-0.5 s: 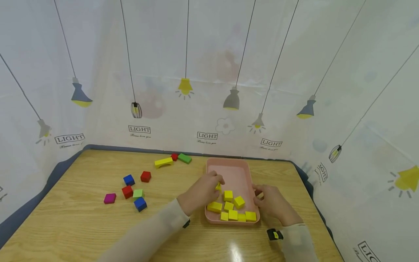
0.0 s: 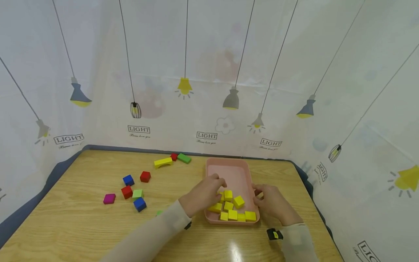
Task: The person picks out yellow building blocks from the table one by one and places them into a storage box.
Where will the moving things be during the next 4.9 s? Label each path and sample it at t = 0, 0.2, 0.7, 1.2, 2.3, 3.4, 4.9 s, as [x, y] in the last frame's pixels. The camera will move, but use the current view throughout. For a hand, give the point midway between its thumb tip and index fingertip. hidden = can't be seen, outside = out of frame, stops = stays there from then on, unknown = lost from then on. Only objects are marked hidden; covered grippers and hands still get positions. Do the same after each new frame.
long yellow block: [163, 162] [163, 162] [163, 162] [163, 162] [173, 169] [178, 170] [224, 167]
left hand: [223, 189] [221, 186] [202, 170] [183, 164] [176, 165] [180, 165] [224, 166]

